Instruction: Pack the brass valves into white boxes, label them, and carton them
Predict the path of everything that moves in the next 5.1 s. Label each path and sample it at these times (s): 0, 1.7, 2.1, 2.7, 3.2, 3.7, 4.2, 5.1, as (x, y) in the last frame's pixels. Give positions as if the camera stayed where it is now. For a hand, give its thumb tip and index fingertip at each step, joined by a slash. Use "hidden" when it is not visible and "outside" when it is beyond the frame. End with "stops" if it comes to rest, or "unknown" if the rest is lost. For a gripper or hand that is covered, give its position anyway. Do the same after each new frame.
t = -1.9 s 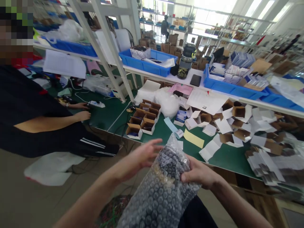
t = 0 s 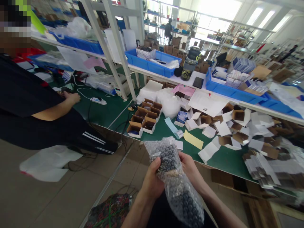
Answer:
brass valve in bubble wrap bag: (174, 174) (144, 162) (157, 135) (162, 125) (166, 134) (154, 130) (156, 134) (163, 134)
white box with brown inner flap: (149, 125) (149, 125) (149, 125) (149, 125) (151, 129) (158, 135) (160, 138) (161, 143)
left hand: (158, 157)/(170, 152) (136, 173)/(137, 160) (155, 148)/(155, 133) (149, 118)/(151, 112) (154, 124)/(154, 122) (159, 129)/(159, 127) (161, 130)/(161, 129) (154, 133)/(154, 132)
right hand: (172, 159)/(175, 162) (142, 187)/(153, 146) (157, 140)/(157, 129) (162, 123)/(166, 124) (164, 133)/(171, 134) (157, 133)/(154, 130) (158, 135)/(155, 131) (161, 136)/(165, 132)

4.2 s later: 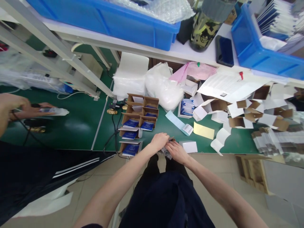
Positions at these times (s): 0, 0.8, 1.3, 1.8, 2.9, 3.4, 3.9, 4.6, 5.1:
brass valve in bubble wrap bag: (166, 151) (174, 145) (201, 156) hidden (232, 182) (200, 190) (179, 198) (193, 204) (179, 206)
white box with brown inner flap: (168, 143) (171, 147) (186, 151) (193, 166) (198, 172) (177, 159) (174, 159) (169, 160) (164, 160)
left hand: (171, 141)/(169, 138) (162, 145)/(160, 142) (181, 170)/(181, 156) (190, 168)/(187, 151) (185, 211)/(180, 153) (160, 169)/(171, 154) unknown
right hand: (169, 150)/(164, 146) (173, 150)/(176, 141) (199, 154)/(192, 148) unknown

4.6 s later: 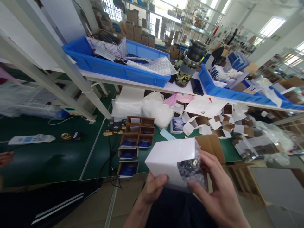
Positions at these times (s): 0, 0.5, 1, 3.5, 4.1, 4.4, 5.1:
brass valve in bubble wrap bag: (192, 170) (185, 172) (187, 190) (222, 159) (219, 147) (218, 146) (194, 140)
white box with brown inner flap: (172, 163) (168, 165) (169, 171) (171, 135) stops
left hand: (162, 173)/(165, 152) (154, 165)/(159, 151) (155, 184)/(159, 153) (155, 154)/(160, 156) (214, 148)/(214, 142) (214, 151)/(211, 144) (196, 138)/(184, 132)
right hand: (193, 179)/(198, 156) (193, 178)/(194, 163) (191, 191)/(188, 175) (236, 152)/(235, 149) (225, 138)/(218, 138) (227, 136)/(221, 132) (239, 134)/(238, 127)

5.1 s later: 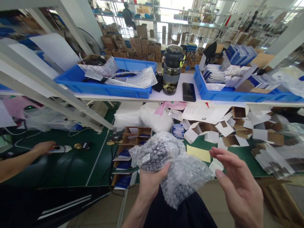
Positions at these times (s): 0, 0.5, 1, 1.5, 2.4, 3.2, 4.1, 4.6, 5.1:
brass valve in bubble wrap bag: (169, 163) (164, 166) (163, 178) (179, 188) (172, 196) (172, 196) (171, 182) (169, 181) (170, 184)
left hand: (169, 163)/(160, 152) (153, 163)/(149, 148) (150, 170)/(153, 152) (164, 189)/(162, 159) (156, 182)/(159, 160) (156, 192)/(159, 162) (154, 168)/(154, 153) (150, 163)/(157, 156) (155, 170)/(162, 160)
right hand: (216, 166)/(218, 153) (195, 178)/(197, 174) (178, 182)/(172, 170) (206, 187)/(203, 188) (188, 173)/(188, 179) (184, 184)/(185, 162) (182, 204)/(172, 192) (174, 182)/(172, 171) (166, 188)/(160, 177)

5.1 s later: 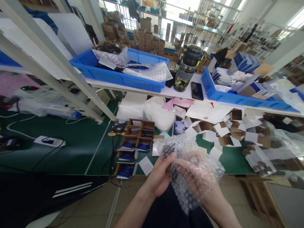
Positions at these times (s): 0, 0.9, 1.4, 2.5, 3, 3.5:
brass valve in bubble wrap bag: (188, 166) (178, 165) (181, 174) (176, 176) (173, 172) (164, 160)
left hand: (173, 154)/(176, 148) (169, 156)/(169, 144) (171, 160)/(169, 145) (166, 154)/(181, 152) (161, 150)/(167, 146) (173, 167)/(148, 149)
right hand: (185, 168)/(179, 160) (192, 164)/(190, 159) (193, 152)/(186, 148) (187, 155)/(185, 158) (188, 161)/(189, 157) (176, 175)/(173, 166)

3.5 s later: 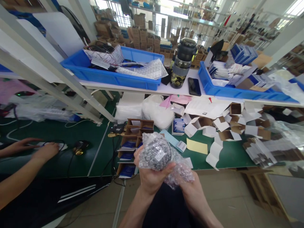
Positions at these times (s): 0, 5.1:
brass valve in bubble wrap bag: (162, 158) (158, 171)
left hand: (171, 165)/(146, 148) (160, 180)/(161, 165)
right hand: (174, 172)/(172, 163) (158, 215)/(165, 192)

